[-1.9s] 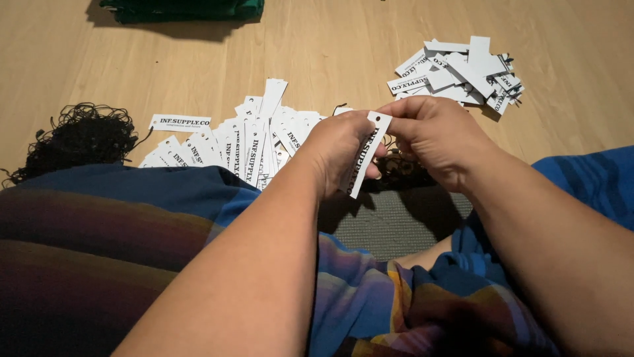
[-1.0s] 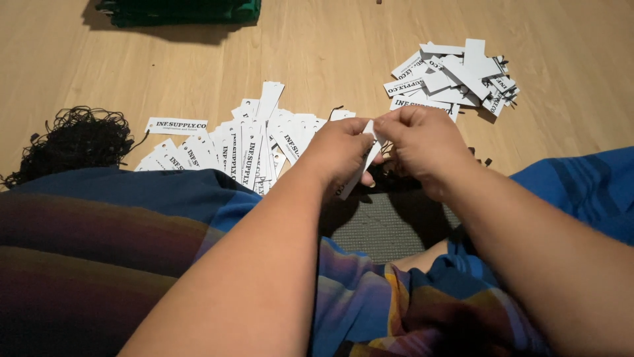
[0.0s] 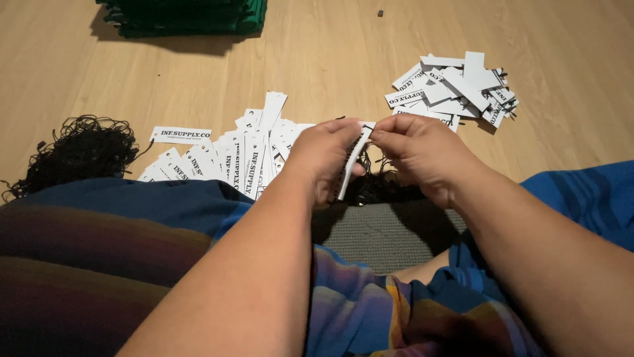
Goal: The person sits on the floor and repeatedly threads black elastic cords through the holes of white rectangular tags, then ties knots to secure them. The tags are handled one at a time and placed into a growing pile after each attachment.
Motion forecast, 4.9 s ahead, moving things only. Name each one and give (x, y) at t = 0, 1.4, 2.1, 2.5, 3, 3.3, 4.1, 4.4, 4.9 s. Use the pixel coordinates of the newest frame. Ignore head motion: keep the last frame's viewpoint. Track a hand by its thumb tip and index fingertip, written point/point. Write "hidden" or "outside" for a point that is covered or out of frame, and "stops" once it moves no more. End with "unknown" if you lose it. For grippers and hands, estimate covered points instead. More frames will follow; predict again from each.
white printed tag: (354, 160) (359, 161) (359, 146) (360, 147) (361, 149) (354, 148) (351, 160) (357, 157) (365, 172)
black elastic cord: (368, 129) (368, 129) (366, 123) (368, 119) (372, 115) (364, 114) (362, 126) (364, 122) hidden
left hand: (364, 131)/(359, 126) (366, 134)/(372, 136) (365, 126)/(367, 130) (373, 119)/(381, 138) (364, 122)/(369, 120) (354, 115)/(360, 121) (352, 111)/(364, 130) (354, 105)/(369, 127) (371, 114)/(383, 133)
right hand: (373, 140)/(369, 135) (363, 141)/(364, 143) (365, 137)/(371, 138) (359, 140)/(364, 143) (388, 118)/(385, 119) (379, 121)/(378, 122) (372, 129)/(368, 128) (369, 128)/(368, 131) (367, 135)/(367, 137)

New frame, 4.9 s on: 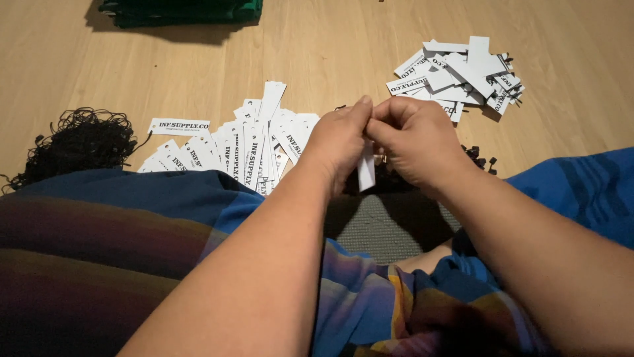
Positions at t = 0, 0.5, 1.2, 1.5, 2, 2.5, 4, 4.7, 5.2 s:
white printed tag: (367, 161) (356, 159) (348, 137) (365, 107) (443, 70) stops
black elastic cord: hidden hidden (338, 100) (363, 68) (476, 69) stops
white printed tag: hidden hidden hidden hidden hidden (308, 122) (403, 93) (383, 78) (359, 69)
left hand: (372, 101)/(384, 121) (368, 111)/(378, 122) (330, 98)/(353, 96) (312, 86)/(330, 115) (308, 170)/(307, 167) (296, 152)/(294, 153) (370, 120)/(374, 120) (385, 106)/(385, 118) (370, 96)/(366, 105)
right hand: (368, 123)/(368, 125) (378, 123)/(380, 126) (363, 158)/(366, 167) (377, 129)/(375, 135) (389, 176)/(389, 179) (368, 149)/(367, 153) (394, 99)/(393, 103) (389, 78)/(356, 105) (377, 101)/(379, 117)

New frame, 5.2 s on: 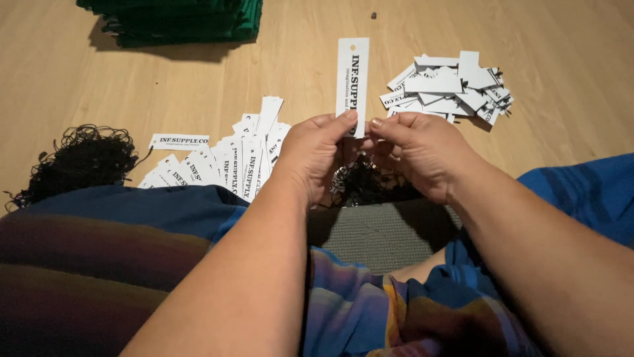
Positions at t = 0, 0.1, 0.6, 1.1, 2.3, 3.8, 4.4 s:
white printed tag: (352, 88) (359, 91) (345, 116) (349, 133) (383, 123) (369, 173) (358, 166)
black elastic cord: hidden hidden (404, 145) (452, 144) hidden hidden (367, 142)
left hand: (363, 114)/(359, 121) (364, 117)/(360, 122) (344, 137)/(347, 142) (337, 156)/(337, 167) (356, 138)/(369, 135) (372, 161)/(376, 154) (367, 146)/(369, 128)
right hand: (370, 117)/(372, 133) (384, 106)/(381, 120) (445, 83)/(450, 90) (472, 69)/(469, 74) (403, 100)/(406, 106) (379, 126)/(377, 134) (372, 142)/(375, 146)

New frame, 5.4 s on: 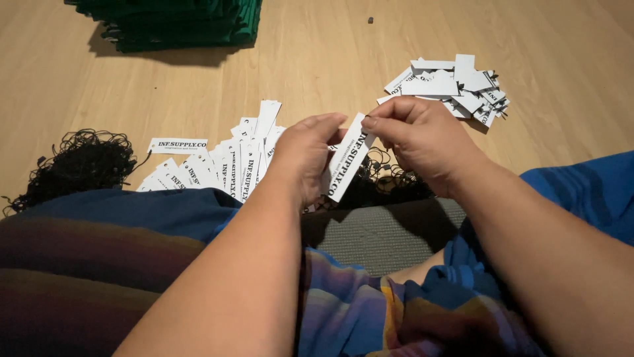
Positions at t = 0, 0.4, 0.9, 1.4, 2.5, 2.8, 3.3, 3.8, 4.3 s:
white printed tag: (349, 158) (347, 151) (348, 166) (345, 156) (352, 169) (341, 174) (342, 166) (339, 172) (351, 165)
black elastic cord: (369, 117) (361, 116) (358, 126) (355, 121) (353, 136) (354, 136) (346, 130) (347, 138) (351, 128)
left hand: (344, 117)/(343, 117) (349, 128)/(349, 121) (356, 129)/(370, 139) (357, 124)/(354, 128) (354, 117)/(352, 128) (351, 129)/(356, 136) (345, 111)/(355, 121) (342, 117)/(350, 133) (344, 110)/(346, 124)
right hand: (368, 123)/(366, 122) (370, 122)/(367, 117) (362, 139)/(358, 142) (360, 130)/(360, 129) (355, 143)/(355, 145) (359, 150)/(357, 153) (356, 139)/(355, 143) (354, 148)/(353, 151) (356, 142)/(359, 143)

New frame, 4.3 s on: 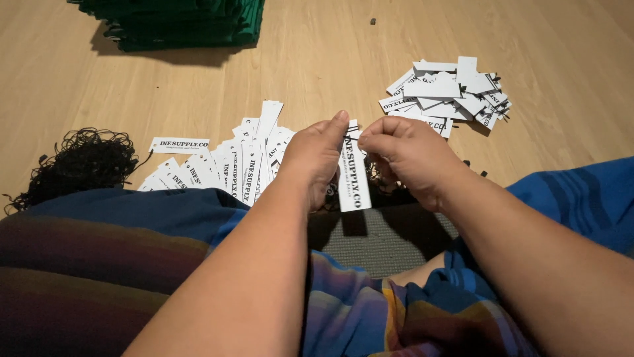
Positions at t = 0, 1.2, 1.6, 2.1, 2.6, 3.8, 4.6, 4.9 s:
white printed tag: (353, 167) (343, 179) (363, 147) (345, 142) (327, 138) (470, 54) stops
black elastic cord: (354, 130) hidden hidden hidden (306, 105) (494, 54) stops
left hand: (347, 112)/(348, 126) (359, 148)/(362, 143) (359, 151)/(366, 142) (349, 142)/(352, 144) (326, 106)/(319, 107) (371, 162)/(376, 155) (383, 188)/(371, 176) (378, 152)/(376, 147)
right hand: (359, 144)/(361, 145) (362, 156)/(363, 162) (364, 149)/(367, 157) (358, 134)/(358, 136) (342, 163)/(346, 169) (368, 154)/(368, 158) (385, 149)/(381, 153) (394, 154)/(391, 160)

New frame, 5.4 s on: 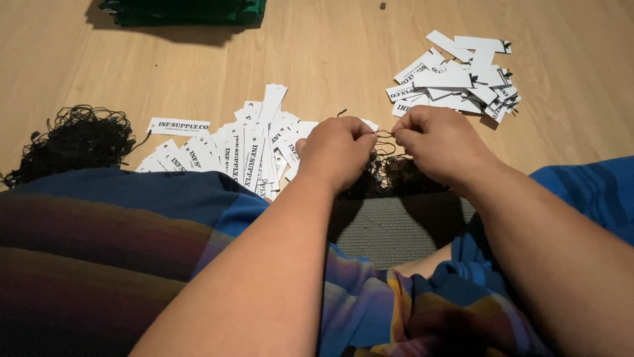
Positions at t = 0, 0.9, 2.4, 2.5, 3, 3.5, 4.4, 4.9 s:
black elastic cord: (384, 134) (369, 110) (357, 142) (359, 145) (361, 145) (360, 145) (372, 130) (360, 141)
white printed tag: hidden hidden hidden hidden hidden hidden (350, 154) (214, 134)
left hand: (370, 140)/(374, 137) (345, 114)/(349, 117) (266, 152)/(255, 141) (265, 159)/(255, 147) (263, 154)/(259, 147) (261, 142)/(268, 140) (356, 130)/(355, 123) (260, 117)/(262, 101)
right hand: (399, 138)/(396, 141) (402, 115)/(395, 118) (373, 152)/(372, 153) (374, 152)/(373, 154) (375, 153)/(373, 156) (373, 153)/(371, 156) (382, 134)/(377, 137) (377, 143)/(372, 144)

